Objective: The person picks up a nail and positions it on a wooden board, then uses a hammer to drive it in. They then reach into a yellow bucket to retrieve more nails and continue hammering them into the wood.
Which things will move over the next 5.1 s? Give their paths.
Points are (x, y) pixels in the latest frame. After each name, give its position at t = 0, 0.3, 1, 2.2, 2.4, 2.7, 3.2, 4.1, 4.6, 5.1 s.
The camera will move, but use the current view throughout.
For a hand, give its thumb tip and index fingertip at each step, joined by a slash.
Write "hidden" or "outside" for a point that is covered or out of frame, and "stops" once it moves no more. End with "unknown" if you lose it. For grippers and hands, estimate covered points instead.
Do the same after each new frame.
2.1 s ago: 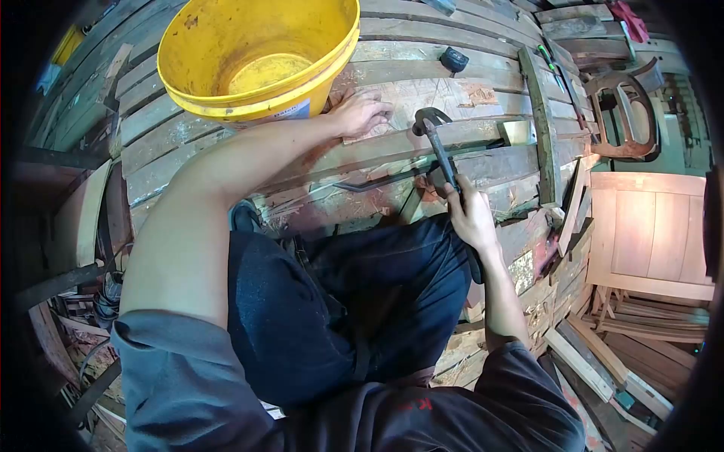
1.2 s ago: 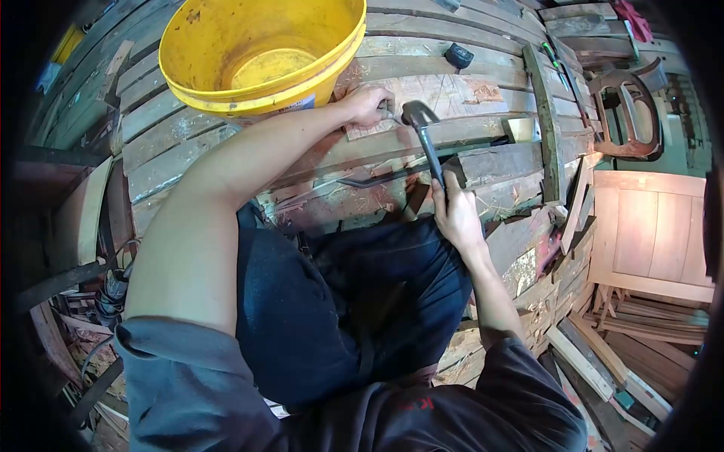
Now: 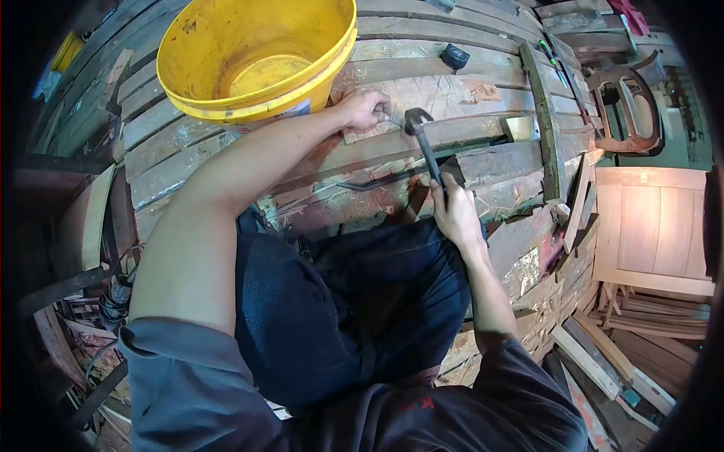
claw hammer: (436, 173) (432, 170) (446, 161) (444, 163) (428, 169) (430, 167) (429, 175) (443, 176) (425, 198) (424, 202)
metal nail: (394, 122) (393, 121) (392, 120) (392, 118) (390, 118) (389, 119) (392, 122) (394, 122) (464, 103) (537, 163)
left hand: (383, 118)/(384, 111) (385, 120)/(385, 113) (385, 121)/(384, 114) (385, 119)/(384, 113) (385, 115)/(382, 108) (385, 120)/(383, 112) (387, 119)/(384, 113) (385, 121)/(382, 117) (460, 106)/(452, 112) (530, 166)/(525, 160)
right hand: (434, 182)/(439, 182) (433, 179)/(438, 175) (443, 174)/(444, 174) (441, 174)/(443, 175) (426, 173)/(430, 169) (428, 173)/(432, 172) (430, 182)/(432, 181) (443, 187)/(443, 185) (421, 207)/(428, 207) (420, 212)/(432, 201)

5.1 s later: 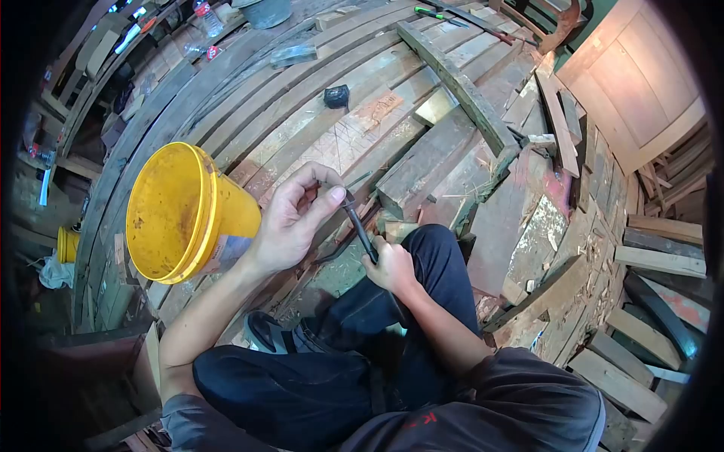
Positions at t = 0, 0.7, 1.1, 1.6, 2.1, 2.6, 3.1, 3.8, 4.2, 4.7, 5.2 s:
claw hammer: (369, 245) (391, 271) stops
metal nail: (356, 182) (369, 190) (369, 200) (374, 205) (375, 205) (373, 209) (369, 224) (372, 226) (371, 220) stops
left hand: (343, 195)/(343, 190) (346, 203)/(346, 201) (351, 209)/(351, 206) (360, 215)/(366, 213) (363, 217)/(370, 210) (364, 222)/(373, 220) (356, 212)/(359, 198) (360, 215)/(370, 208) (363, 222)/(366, 216) (356, 216)/(360, 211) (359, 220)/(361, 212)
right hand: (365, 258)/(374, 241) (392, 190)/(384, 178) (385, 200)/(387, 186) (386, 205)/(387, 195) (387, 211)/(386, 195) (380, 213)/(380, 204) (377, 220)/(377, 214) (377, 229)/(370, 221) (370, 233)/(366, 225) stops

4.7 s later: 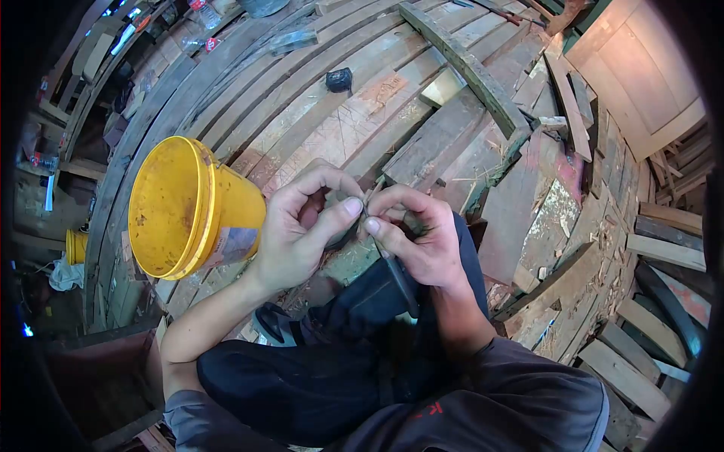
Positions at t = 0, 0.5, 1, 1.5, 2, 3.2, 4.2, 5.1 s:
claw hammer: (393, 266) (393, 266) (393, 266) (393, 266) (393, 266) (393, 266) (374, 238) (370, 213)
metal nail: (365, 208) (368, 207) (371, 199) (360, 206) (362, 203) (365, 206) (308, 187) (323, 175)
left hand: (355, 206)/(359, 200) (357, 210)/(360, 201) (362, 212)/(363, 201) (353, 200)/(357, 194) (356, 202)/(359, 200) (363, 218)/(358, 215) (303, 186)/(301, 183) (309, 183)/(311, 177)
right hand: (367, 225)/(368, 219) (368, 227)/(369, 221) (369, 226)/(367, 222) (358, 224)/(360, 217) (365, 219)/(359, 214) (369, 200)/(366, 193) (379, 263)/(394, 250) (383, 231)/(395, 234)

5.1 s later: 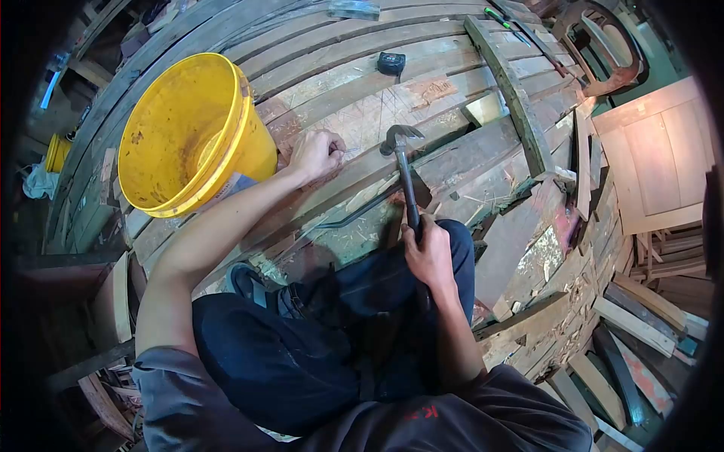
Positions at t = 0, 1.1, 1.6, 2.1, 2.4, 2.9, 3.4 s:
claw hammer: (412, 206) (393, 197) (392, 192) (382, 190) (381, 188) (380, 184) (380, 193)
right hand: (407, 226)/(417, 233) (398, 222)/(408, 199) (394, 219)/(405, 199) (390, 214)/(396, 181) (390, 211)/(395, 178) (389, 213)/(394, 179) (390, 224)/(393, 186)

